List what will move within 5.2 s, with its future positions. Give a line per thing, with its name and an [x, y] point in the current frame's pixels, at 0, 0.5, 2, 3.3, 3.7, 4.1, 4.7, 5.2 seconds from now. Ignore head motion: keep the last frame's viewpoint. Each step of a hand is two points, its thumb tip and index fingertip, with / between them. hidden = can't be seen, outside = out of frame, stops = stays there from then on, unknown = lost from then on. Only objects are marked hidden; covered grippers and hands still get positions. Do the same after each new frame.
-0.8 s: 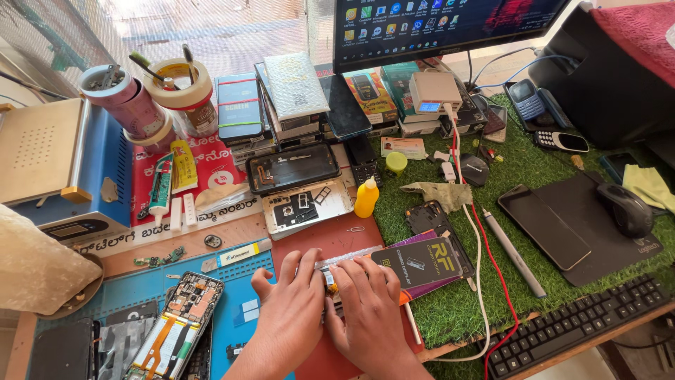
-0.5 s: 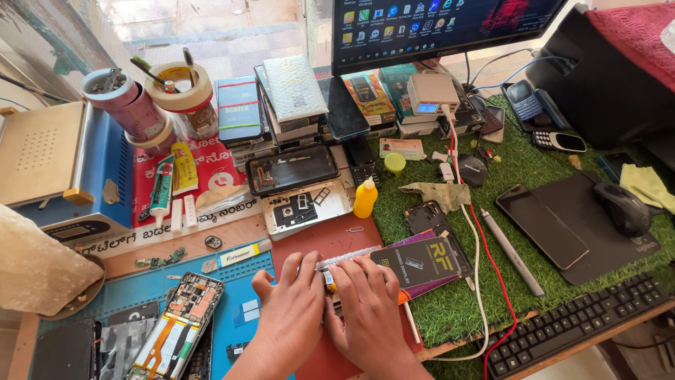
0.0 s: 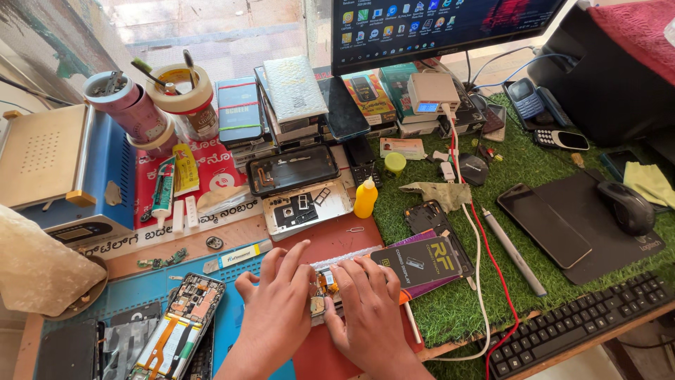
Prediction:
replacement phone display panel with orange flex cable: [416, 264] [416, 264] [415, 265] [419, 320] [412, 345] [406, 358] [395, 348] [415, 330]
left hand: [300, 300]/[310, 273] [307, 305]/[311, 278] [353, 302]/[343, 271] [443, 350]/[408, 281] [405, 321]/[395, 305] [399, 327]/[393, 317] [360, 311]/[362, 307] [363, 339]/[360, 310]
right hand: [330, 303]/[336, 266] [330, 302]/[337, 265] [413, 296]/[402, 247] [467, 308]/[412, 281] [447, 333]/[411, 315] [441, 341]/[397, 327] [463, 337]/[390, 331] [480, 359]/[440, 314]

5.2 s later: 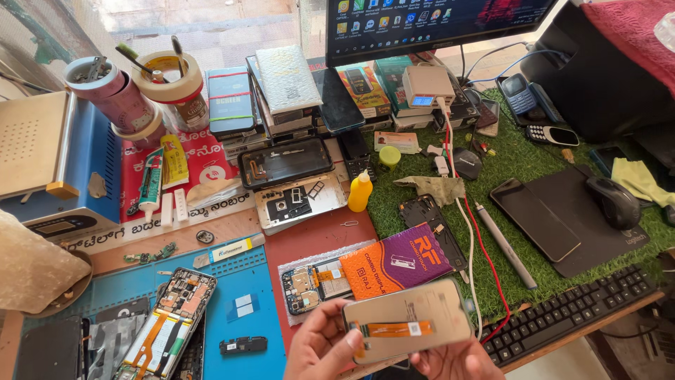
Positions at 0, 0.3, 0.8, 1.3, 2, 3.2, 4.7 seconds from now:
replacement phone display panel with orange flex cable: [406, 322] [415, 315] [412, 309] [471, 303] [511, 276] [454, 253] [410, 266]
purple and orange RF packaging sleeve: [395, 264] [395, 264] [395, 264] [417, 259] [431, 298] [351, 327] [365, 344]
left hand: [355, 331]/[352, 303] [385, 350]/[372, 323] [401, 347]/[386, 332] [402, 301]/[391, 268] [382, 323]/[377, 252] [334, 328]/[340, 294] [383, 353]/[358, 288]
right hand: [470, 350]/[431, 307] [459, 339]/[422, 298] [445, 314]/[408, 290] [474, 314]/[466, 292] [513, 289]/[507, 275] [454, 265]/[450, 248] [416, 282]/[402, 273]

